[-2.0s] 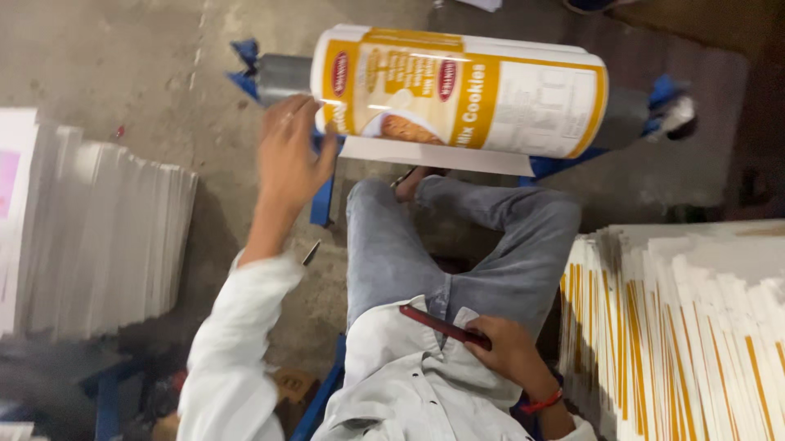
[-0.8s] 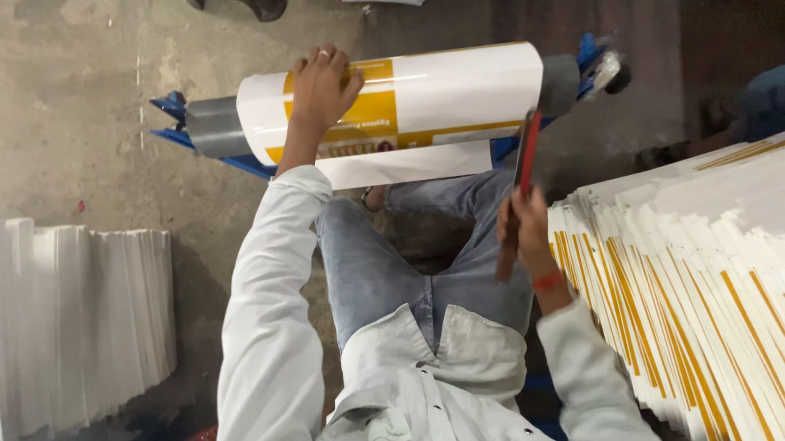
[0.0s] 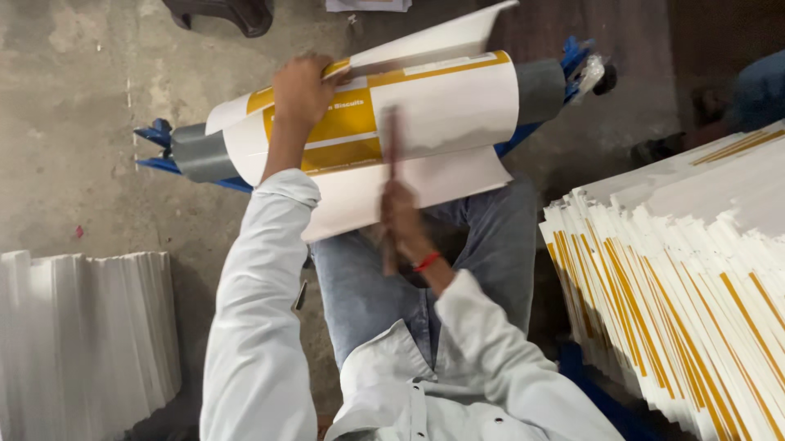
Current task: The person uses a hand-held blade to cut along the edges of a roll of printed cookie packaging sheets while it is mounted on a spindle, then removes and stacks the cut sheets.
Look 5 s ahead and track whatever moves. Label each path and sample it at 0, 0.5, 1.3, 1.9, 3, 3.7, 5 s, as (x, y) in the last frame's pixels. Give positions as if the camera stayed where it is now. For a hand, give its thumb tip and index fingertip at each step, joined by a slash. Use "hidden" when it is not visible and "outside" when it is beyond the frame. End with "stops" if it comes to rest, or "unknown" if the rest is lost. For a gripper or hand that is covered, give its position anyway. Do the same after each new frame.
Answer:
red knife with wooden handle: (391, 190) (496, 154) (511, 124) (537, 113) (511, 192) (438, 195) (477, 142)
left hand: (348, 81)/(339, 74) (339, 91)/(334, 81) (339, 100)/(334, 78) (342, 106)/(335, 75) (346, 107)/(337, 79) (352, 109)/(340, 76) (348, 108)/(339, 89)
right hand: (392, 185)/(385, 193) (503, 144)/(486, 154) (512, 128)/(514, 153) (534, 120)/(543, 137) (488, 194)/(521, 188) (443, 196)/(432, 181) (488, 131)/(472, 141)

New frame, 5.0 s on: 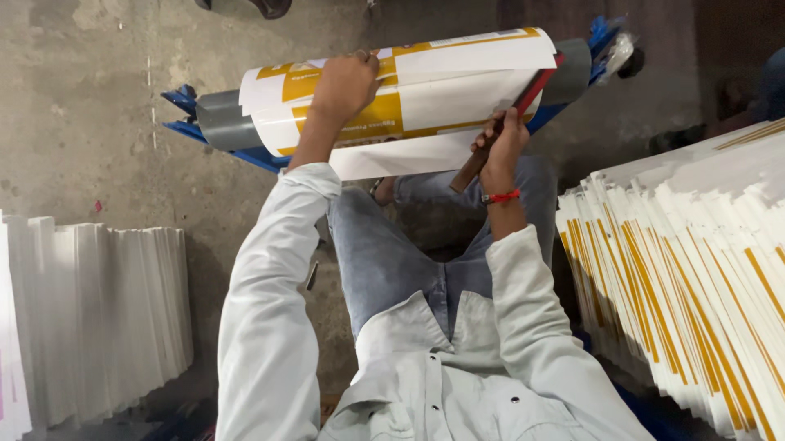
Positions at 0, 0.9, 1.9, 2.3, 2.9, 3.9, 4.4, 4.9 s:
red knife with wooden handle: (507, 124) (451, 151) (386, 166) (445, 161) (453, 158) (528, 127) (471, 139) (447, 165)
left hand: (378, 87)/(371, 68) (369, 74)/(370, 58) (368, 106)/(371, 76) (365, 81)/(367, 57) (367, 89)/(370, 64) (368, 70)/(373, 61) (356, 78)/(359, 56) (372, 96)/(374, 74)
right hand: (518, 112)/(501, 123) (461, 138)/(451, 151) (397, 150)/(394, 164) (451, 144)/(446, 165) (451, 136)/(443, 155) (526, 119)/(507, 135) (487, 121)/(476, 142) (452, 142)/(442, 164)

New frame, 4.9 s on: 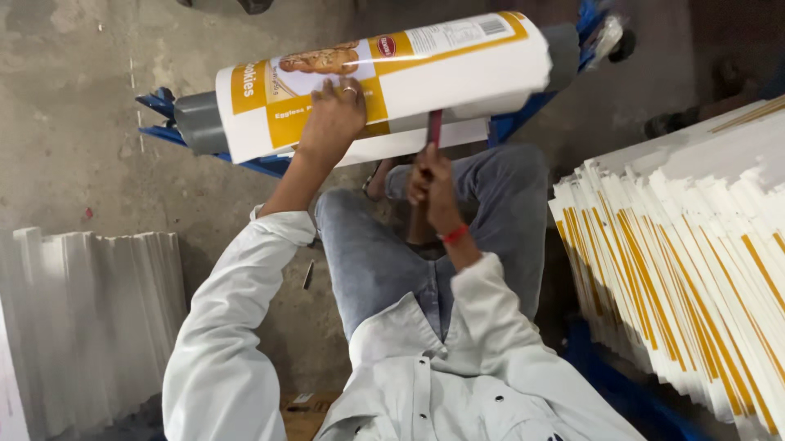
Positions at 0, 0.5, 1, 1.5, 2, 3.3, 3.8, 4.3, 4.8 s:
red knife with wooden handle: (429, 165) (442, 147) (507, 118) (443, 131) (423, 159) (431, 125) (434, 130) (402, 152) (439, 328)
roll of printed cookie packaging: (383, 88) (378, 96) (378, 69) (385, 64) (393, 77) (394, 45) (395, 54) (358, 79) (352, 113)
bunch of cut cookie packaging sheets: hidden hidden hidden hidden hidden hidden hidden (376, 64) (367, 88)
left hand: (345, 97)/(345, 74) (338, 85)/(343, 73) (343, 60)/(347, 51) (339, 88)/(339, 61) (338, 101)/(341, 83) (328, 78)/(334, 58) (325, 87)/(332, 66) (331, 90)/(336, 77) (341, 114)/(338, 89)
right hand: (433, 141)/(425, 164) (455, 130)/(446, 147) (511, 110)/(490, 128) (452, 132)/(441, 156) (424, 143)/(415, 165) (430, 125)/(425, 146) (411, 133)/(410, 153) (413, 139)/(414, 165) (473, 313)/(469, 287)

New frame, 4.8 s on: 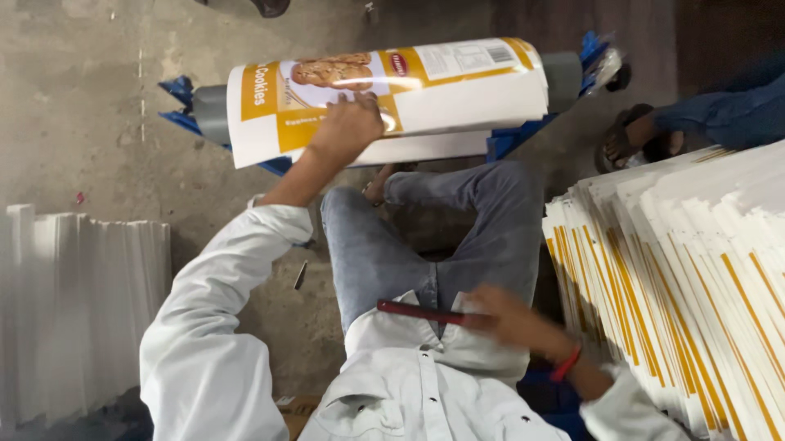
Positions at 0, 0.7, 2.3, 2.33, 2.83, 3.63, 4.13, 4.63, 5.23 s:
red knife with wooden handle: (448, 317) (460, 337) stops
roll of printed cookie packaging: (392, 104) (394, 192) stops
bunch of cut cookie packaging sheets: (386, 96) (416, 169) (352, 208) (351, 210) (292, 176) (424, 131) (444, 166) (456, 132) (424, 135)
left hand: (360, 118)/(359, 95) (355, 270)/(347, 240) (257, 260)/(287, 251) (259, 257)/(288, 247) (174, 245)/(191, 222) (429, 191)/(433, 182) (455, 283)/(448, 267) (424, 149)/(364, 105) (259, 192)/(256, 175)
right hand: (473, 317)/(470, 292) (538, 216)/(538, 205) (422, 134)/(430, 152) (420, 139)/(422, 151) (439, 130)/(433, 98) (425, 199)/(407, 158) (466, 39)/outside (502, 159)/(506, 159) (574, 201)/(580, 187)

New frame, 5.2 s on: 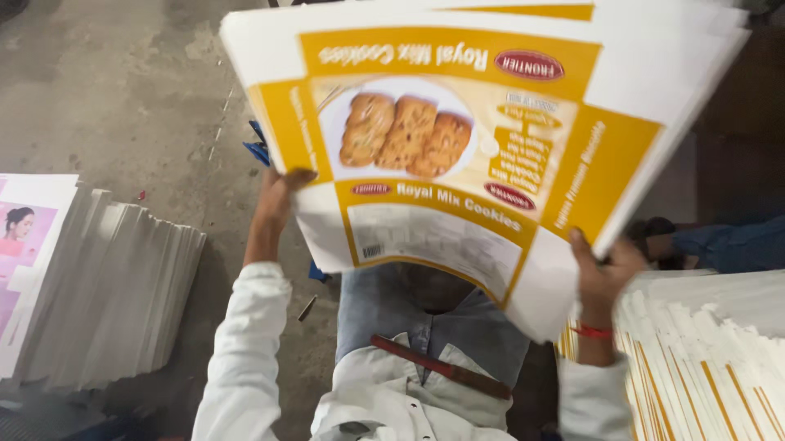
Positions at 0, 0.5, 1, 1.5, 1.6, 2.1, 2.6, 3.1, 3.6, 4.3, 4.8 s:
bunch of cut cookie packaging sheets: (460, 159) (480, 200) (485, 218) (486, 205) (492, 194) (488, 187) (476, 182) (447, 184) (162, 296) outside outside
left hand: (310, 177)/(311, 165) (300, 147)/(301, 132) (241, 75)/(279, 96) (265, 84)/(291, 81) (297, 101)/(308, 93) (362, 212)/(354, 192) (360, 215)/(353, 208) (320, 264)/(299, 247) outside outside outside
right hand: (573, 235)/(580, 226) (682, 237)/(724, 200) (755, 206)/(756, 197) (736, 172)/(733, 169) (686, 182)/(703, 155) (561, 271)/(581, 255) (560, 259)/(566, 251) (532, 283)/(551, 268) (320, 335)/(316, 273) outside (256, 380)/(257, 374)

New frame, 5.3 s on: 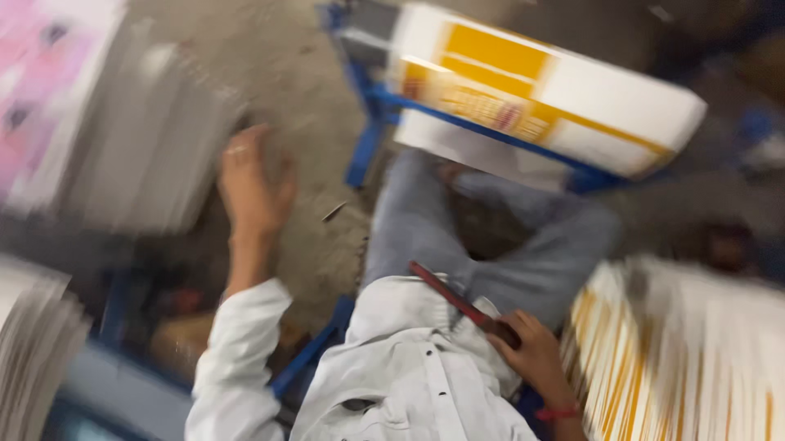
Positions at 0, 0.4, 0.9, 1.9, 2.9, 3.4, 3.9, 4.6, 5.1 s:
red knife with wooden handle: (466, 306) (537, 298) (626, 176) (599, 187) (582, 178) (594, 190) (416, 124) (619, 177) (408, 127)
roll of printed cookie packaging: (540, 96) (560, 83) (558, 84) (562, 73) (564, 73) (570, 73) (586, 68) (554, 70) (577, 67)
left hand: (279, 159)/(264, 141) (559, 37)/(547, 32) (565, 42)/(541, 41) (551, 60)/(560, 31) (556, 69)/(561, 37) (550, 64)/(564, 31) (555, 90)/(571, 43) (551, 53)/(552, 35) (559, 89)/(567, 39)
right hand: (493, 337)/(503, 323) (567, 313)/(571, 300) (670, 158)/(657, 163) (629, 157)/(615, 156) (612, 155)/(600, 155) (623, 166)/(602, 166) (431, 147)/(433, 138) (658, 147)/(646, 155) (459, 143)/(454, 147)

